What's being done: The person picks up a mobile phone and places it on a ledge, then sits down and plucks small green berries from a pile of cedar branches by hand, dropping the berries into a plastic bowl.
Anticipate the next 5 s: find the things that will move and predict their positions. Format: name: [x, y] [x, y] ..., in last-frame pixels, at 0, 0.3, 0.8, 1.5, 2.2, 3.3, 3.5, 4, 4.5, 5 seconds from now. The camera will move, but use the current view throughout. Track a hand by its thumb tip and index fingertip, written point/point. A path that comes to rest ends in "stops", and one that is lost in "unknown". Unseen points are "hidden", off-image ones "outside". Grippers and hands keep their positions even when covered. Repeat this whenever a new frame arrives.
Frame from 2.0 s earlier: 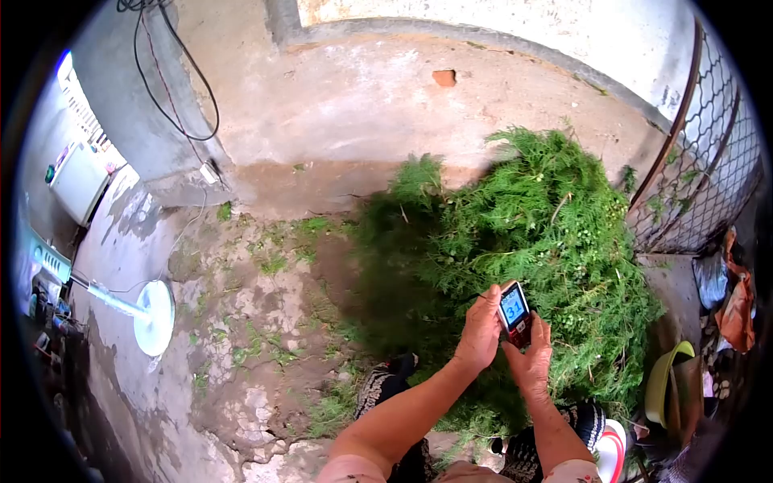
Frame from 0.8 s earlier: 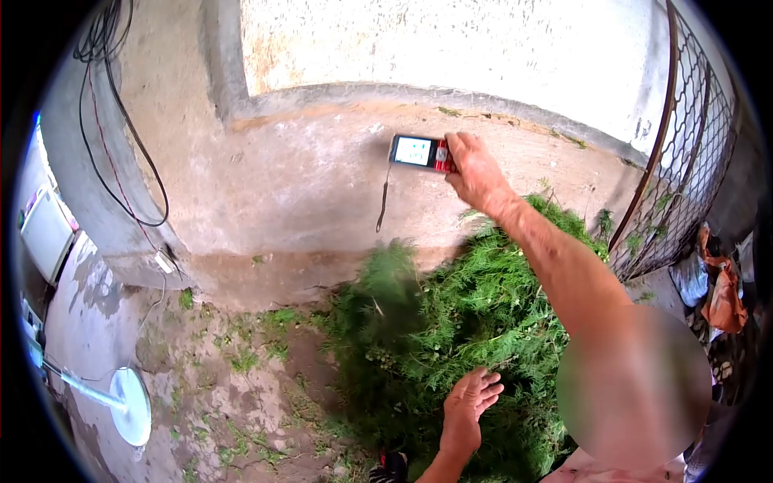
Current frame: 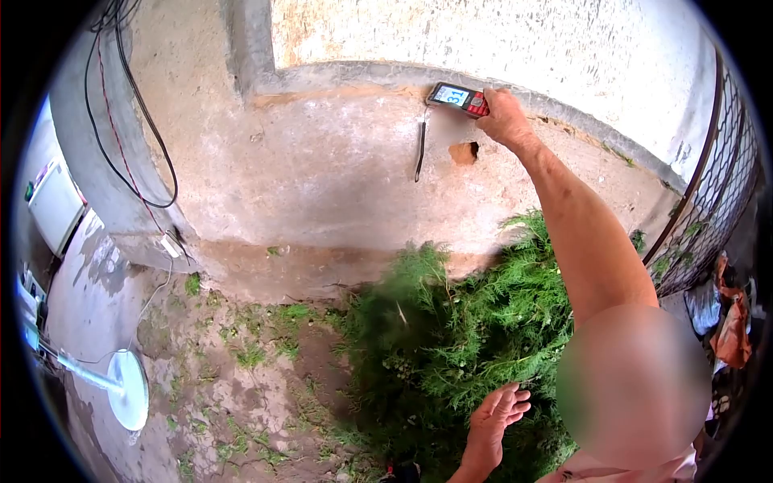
left hand: [508, 390]/[516, 387] [505, 390]/[514, 385] [498, 392]/[509, 387] [493, 387]/[505, 384] [500, 390]/[510, 387] [458, 399]/[477, 397] [453, 401]/[472, 400] [396, 431]/[417, 431] [363, 478]/[381, 477] [381, 479]/[397, 475]
right hand: [474, 110]/[481, 105] [478, 112]/[483, 104] [498, 103]/[494, 100] [477, 111]/[470, 93] [469, 117]/[461, 104] [520, 439]/[520, 427] outside outside outside outside

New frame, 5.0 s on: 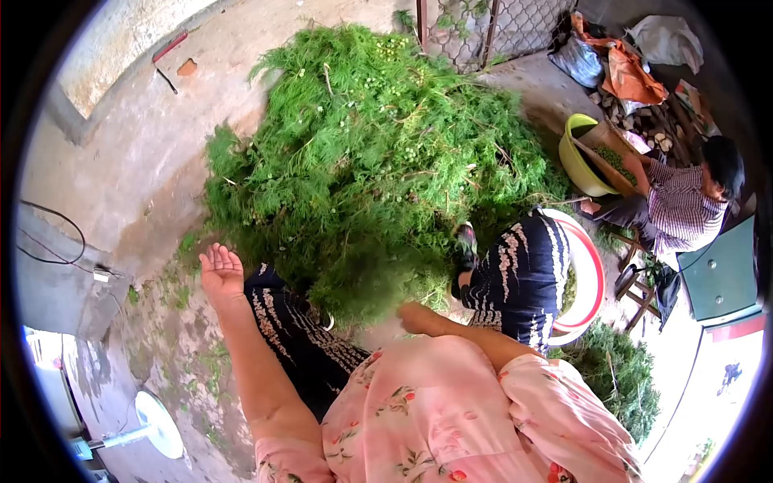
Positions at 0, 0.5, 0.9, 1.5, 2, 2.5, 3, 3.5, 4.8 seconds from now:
small cedar sprig: hidden hidden hidden hidden [320, 243] [385, 193] [416, 227] [412, 253] [392, 266]
left hand: [199, 254]/[209, 247] [198, 258]/[209, 251] [189, 241]/[197, 234] [179, 225]/[189, 220] [192, 210]/[203, 205] [305, 187]/[310, 189] [409, 246]/[410, 241] [413, 272]/[413, 271] [358, 243]/[363, 245]
right hand: [403, 325]/[403, 320] [405, 322]/[403, 317] [385, 310]/[385, 304] [307, 245]/[303, 229] [331, 233]/[329, 238] [396, 205]/[392, 208] [415, 260]/[408, 255] [425, 254]/[421, 231] [545, 251]/[550, 246]

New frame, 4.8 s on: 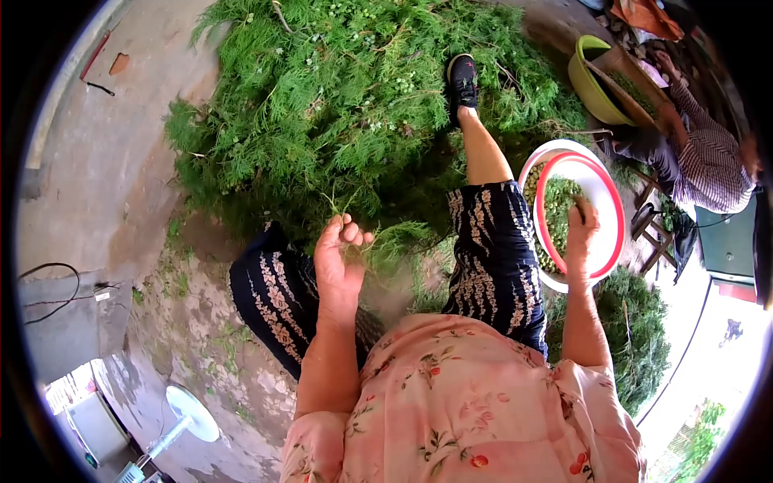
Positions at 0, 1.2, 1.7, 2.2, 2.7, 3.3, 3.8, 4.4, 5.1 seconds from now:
long cedar branch with berries: hidden hidden hidden hidden hidden [358, 141] [317, 92] [262, 40] [354, 158]
left hand: [337, 219]/[344, 220] [297, 233]/[300, 230] [287, 239]/[291, 234] [294, 231]/[299, 226] [305, 220]/[311, 215] [314, 210]/[321, 208] [320, 208]/[326, 205] [325, 217]/[333, 213] [375, 254]/[354, 226]
right hand: [569, 206]/[575, 199] [418, 308]/[409, 306] [353, 199]/[350, 177] [358, 202]/[359, 206] [389, 124]/[387, 113] [403, 131]/[393, 119] [365, 71]/[367, 61] [337, 46]/[348, 46] [395, 150]/[398, 151]

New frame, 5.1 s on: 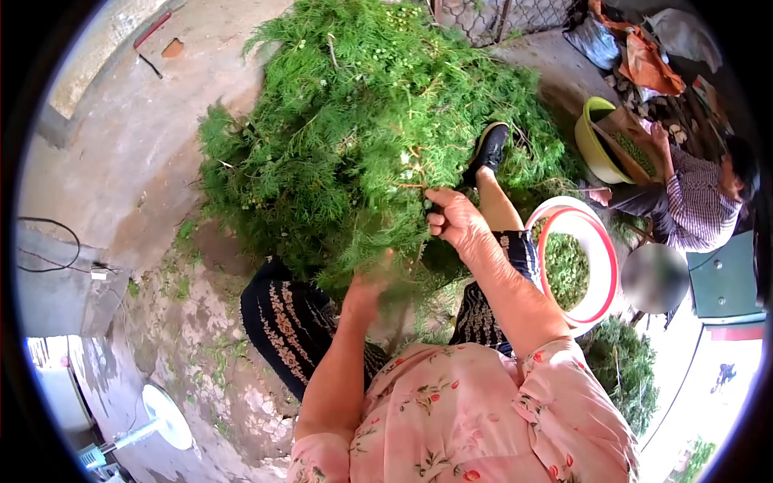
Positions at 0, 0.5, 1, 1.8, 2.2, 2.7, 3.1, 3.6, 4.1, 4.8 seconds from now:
long cedar branch with berries: [393, 193] [400, 207] [436, 190] [468, 212] [471, 212] [473, 218] [470, 229] [448, 212] [468, 219] [467, 214]
left hand: [400, 280]/[379, 255] [411, 272]/[391, 252] [419, 266]/[408, 239] [433, 288]/[424, 272] [435, 297]/[424, 274] [445, 318]/[436, 296] [466, 322]/[455, 298] [419, 325]/[416, 304] [432, 325]/[426, 317] [437, 326]/[428, 311]
right hand: [429, 191]/[431, 192] [433, 205]/[426, 202] [462, 198]/[458, 198] [552, 246]/[550, 239] [507, 214]/[497, 217] [495, 214]/[494, 223] [510, 207]/[508, 218] [515, 228]/[505, 228] [488, 240]/[484, 209] [483, 235]/[483, 220]

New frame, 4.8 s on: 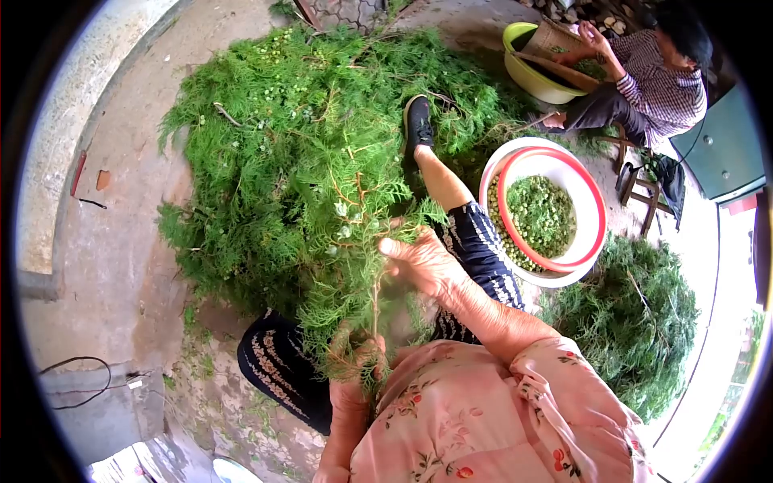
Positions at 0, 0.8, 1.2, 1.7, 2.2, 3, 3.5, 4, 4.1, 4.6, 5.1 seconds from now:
long cedar branch with berries: [362, 229] [375, 230] [373, 235] [380, 235] [361, 239] [342, 250] [340, 251] [344, 224] [354, 225] [359, 231] [350, 236]
left hand: [375, 345]/[365, 332] [380, 349]/[368, 335] [374, 352]/[366, 335] [376, 346]/[365, 334] [360, 339]/[349, 328] [359, 343]/[341, 320] [369, 335]/[348, 312] [363, 323]/[346, 304] [360, 319]/[344, 298] [308, 312]/[312, 296] [308, 313]/[314, 282]
right hand: [383, 245]/[385, 226] [433, 184]/[433, 181] [409, 219]/[398, 208] [415, 209]/[416, 204] [568, 193]/[565, 187] [393, 313]/[364, 313] [382, 294]/[388, 284] [345, 294]/[352, 286] [349, 290]/[351, 282] [434, 260]/[427, 247] [361, 296]/[363, 269]

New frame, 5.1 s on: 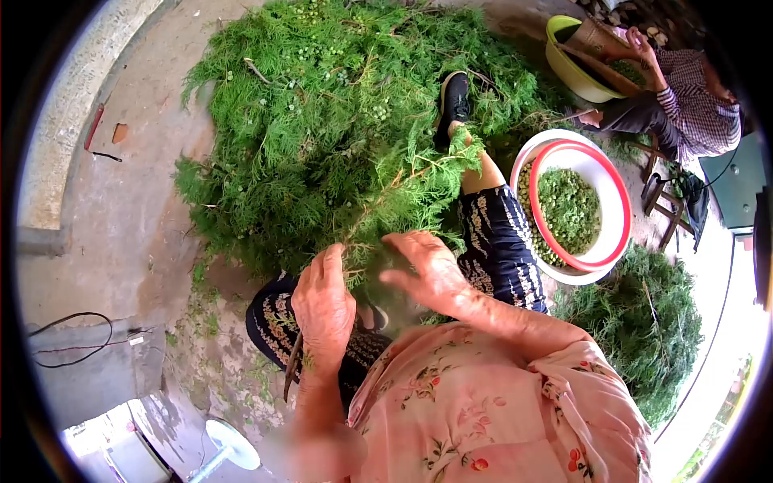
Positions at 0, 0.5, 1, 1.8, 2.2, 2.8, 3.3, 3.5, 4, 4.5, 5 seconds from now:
long cedar branch with berries: [384, 203] [363, 210] [357, 210] [344, 198] [348, 195] [345, 204] [340, 204] [338, 199] [338, 194] [345, 193] [357, 191]
left hand: [329, 281]/[340, 247] [333, 248]/[323, 241] [319, 233]/[301, 246] [302, 226]/[289, 243] [300, 224]/[295, 233] [304, 233]/[295, 246] [303, 229]/[295, 245] [300, 226]/[292, 239] [306, 223]/[296, 235] [313, 220]/[303, 236] [313, 221]/[303, 237]
right hand: [388, 267]/[394, 239] [372, 256]/[363, 257] [338, 262]/[340, 267] [414, 274]/[419, 289] [528, 204]/[531, 194] [339, 270]/[340, 258] [322, 279]/[329, 280] [329, 280]/[338, 289] [374, 299]/[378, 308] [425, 317]/[442, 326] [499, 310]/[508, 317]

